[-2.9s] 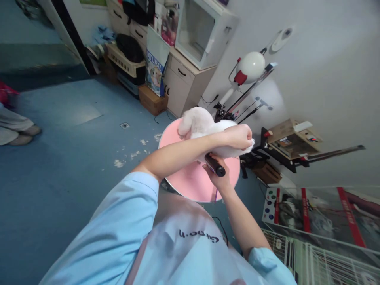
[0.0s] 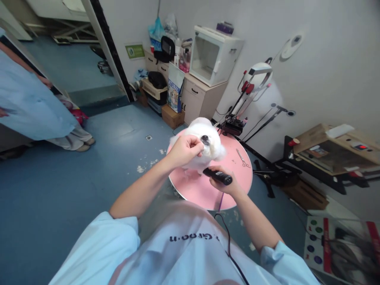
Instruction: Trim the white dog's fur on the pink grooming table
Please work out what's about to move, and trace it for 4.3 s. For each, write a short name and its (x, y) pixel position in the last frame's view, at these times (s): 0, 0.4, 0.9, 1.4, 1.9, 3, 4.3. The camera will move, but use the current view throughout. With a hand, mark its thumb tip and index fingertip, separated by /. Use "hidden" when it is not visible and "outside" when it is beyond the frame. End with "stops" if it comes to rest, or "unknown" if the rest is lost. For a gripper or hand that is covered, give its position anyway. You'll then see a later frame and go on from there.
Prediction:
black and white electric clipper: (218, 176) (221, 172) (210, 172) (211, 179) (216, 168) (213, 172) (180, 167)
fluffy white dog: (199, 140) (198, 137) (195, 137) (195, 136) (196, 136) (196, 137) (188, 132)
left hand: (203, 146)/(201, 152) (202, 146)/(200, 152) (201, 145)/(199, 151) (201, 145)/(199, 151) (202, 144)/(200, 151) (205, 143)/(203, 150) (216, 143)/(215, 147)
right hand: (212, 176)/(211, 167) (212, 173)/(212, 165) (205, 175)/(205, 167) (201, 178)/(204, 169) (209, 171)/(211, 164) (206, 172)/(209, 167) (178, 167)/(180, 161)

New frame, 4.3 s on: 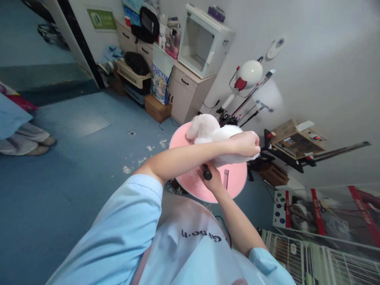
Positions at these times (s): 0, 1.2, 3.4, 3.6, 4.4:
black and white electric clipper: (206, 172) (218, 181) (238, 186) stops
purple grooming comb: (226, 180) (226, 180) (226, 183) (225, 184) (189, 192)
fluffy white dog: (218, 136) (224, 136) hidden (216, 149) (220, 145)
left hand: (255, 149)/(254, 153) (234, 150)/(231, 155) unknown
right hand: (202, 171)/(204, 165) (212, 182)/(214, 175) (220, 188)/(225, 186) (222, 188)/(228, 187) (190, 197)/(188, 195)

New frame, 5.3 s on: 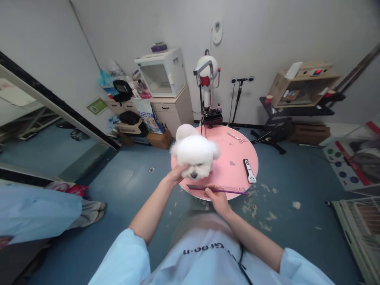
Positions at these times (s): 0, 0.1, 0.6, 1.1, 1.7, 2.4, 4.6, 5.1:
purple grooming comb: (218, 190) (215, 190) (222, 189) (230, 187) (218, 187) (216, 183) (227, 186) (227, 186)
fluffy white dog: (194, 152) (195, 153) (197, 154) (199, 152) (201, 152) (203, 149) (207, 166) (205, 164)
left hand: (189, 164)/(195, 157) (194, 167)/(196, 158) (200, 170)/(201, 163) (205, 168)/(204, 160) (207, 167)/(206, 160) (209, 164)/(208, 163) (209, 182)/(205, 170) (211, 182)/(207, 171)
right hand: (206, 187)/(206, 188) (203, 186)/(203, 186) (211, 187)/(209, 187) (220, 185)/(215, 186) (227, 188)/(228, 194) (221, 190)/(217, 184) unknown

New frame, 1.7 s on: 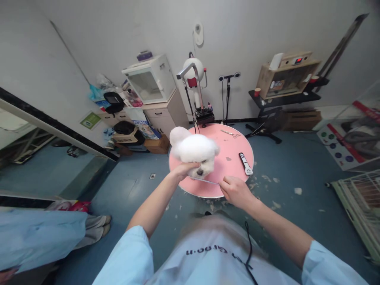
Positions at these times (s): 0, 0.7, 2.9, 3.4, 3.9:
purple grooming comb: (214, 183) (212, 180) (226, 182) stops
curved steel scissors: hidden hidden hidden (284, 251) (206, 202)
fluffy white dog: (194, 152) (195, 149) (201, 165) (199, 163) (198, 162)
left hand: (201, 165)/(200, 159) (202, 163)/(202, 162) (204, 180)/(200, 169) (206, 179)/(202, 169) (206, 178)/(204, 169)
right hand: (221, 183)/(223, 188) (217, 186)/(213, 180) unknown

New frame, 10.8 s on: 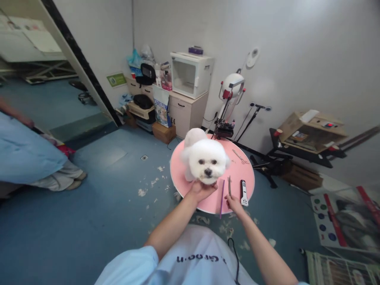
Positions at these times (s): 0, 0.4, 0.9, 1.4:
curved steel scissors: (230, 192) (226, 208) (209, 192) (212, 202)
fluffy white dog: (204, 158) (198, 159) (195, 159) (199, 158)
left hand: (207, 174)/(210, 174) (203, 176)/(209, 176) (193, 173)/(209, 176) (205, 175)/(208, 177)
right hand: (225, 192)/(224, 198) (256, 228)/(234, 229) (226, 204)/(213, 204) (228, 220)/(219, 214)

